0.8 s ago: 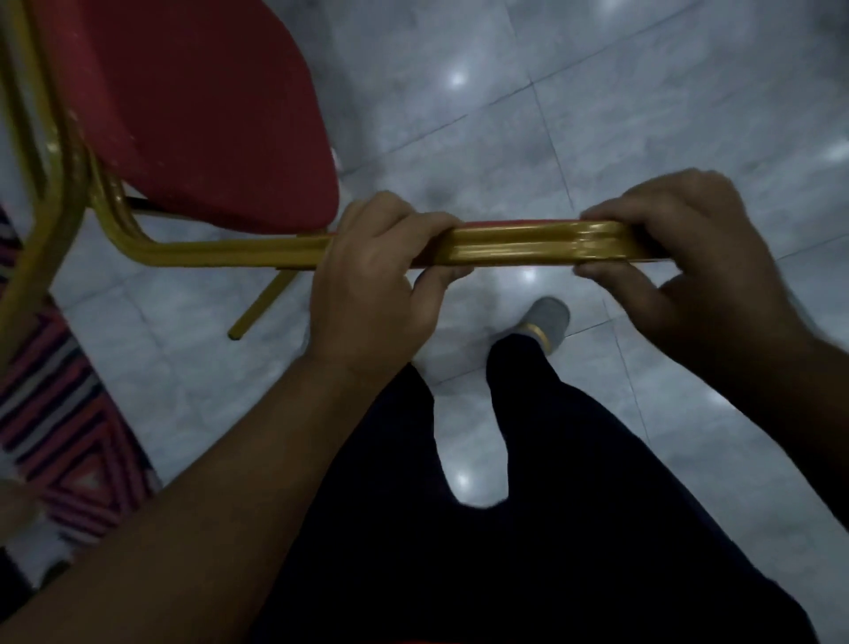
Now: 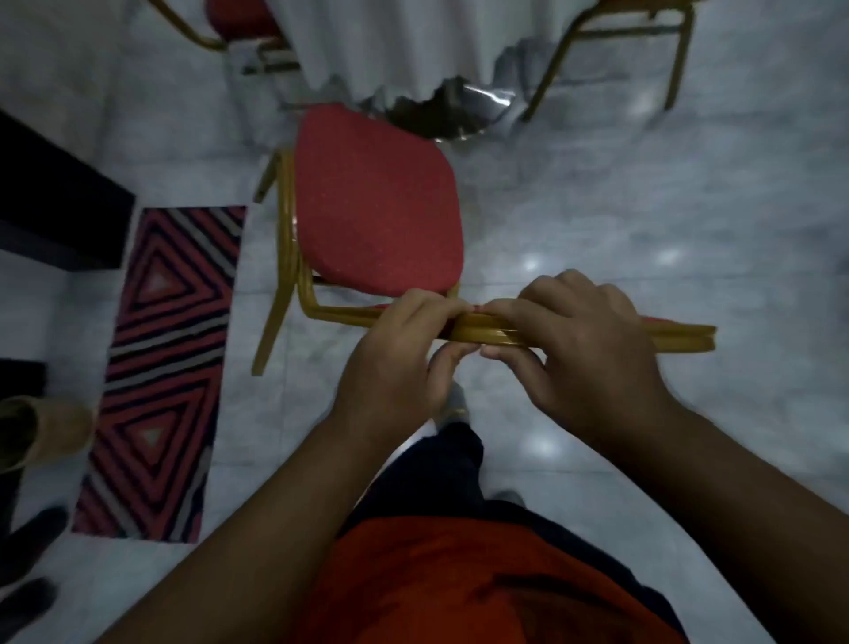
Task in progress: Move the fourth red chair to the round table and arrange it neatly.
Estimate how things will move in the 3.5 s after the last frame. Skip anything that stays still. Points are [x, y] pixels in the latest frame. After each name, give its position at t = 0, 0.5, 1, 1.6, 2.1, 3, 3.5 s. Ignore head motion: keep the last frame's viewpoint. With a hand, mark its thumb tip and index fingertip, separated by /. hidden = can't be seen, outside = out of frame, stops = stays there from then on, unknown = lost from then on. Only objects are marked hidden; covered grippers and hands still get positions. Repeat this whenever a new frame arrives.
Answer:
red padded chair with gold frame: [391, 252] [243, 297] [75, 289] [226, 155] [384, 29] [361, 9] [370, 7]
left hand: [464, 338]/[464, 310] [233, 366]/[231, 338] [137, 379]/[136, 359] [256, 229]/[236, 221] [386, 81]/[363, 94] [361, 22]/[347, 53] [363, 11]/[345, 41]
right hand: [489, 345]/[490, 309] [415, 378]/[419, 337] [155, 393]/[214, 352] [264, 229]/[326, 224] [405, 69]/[466, 79] [418, 17]/[446, 43] outside/[444, 31]

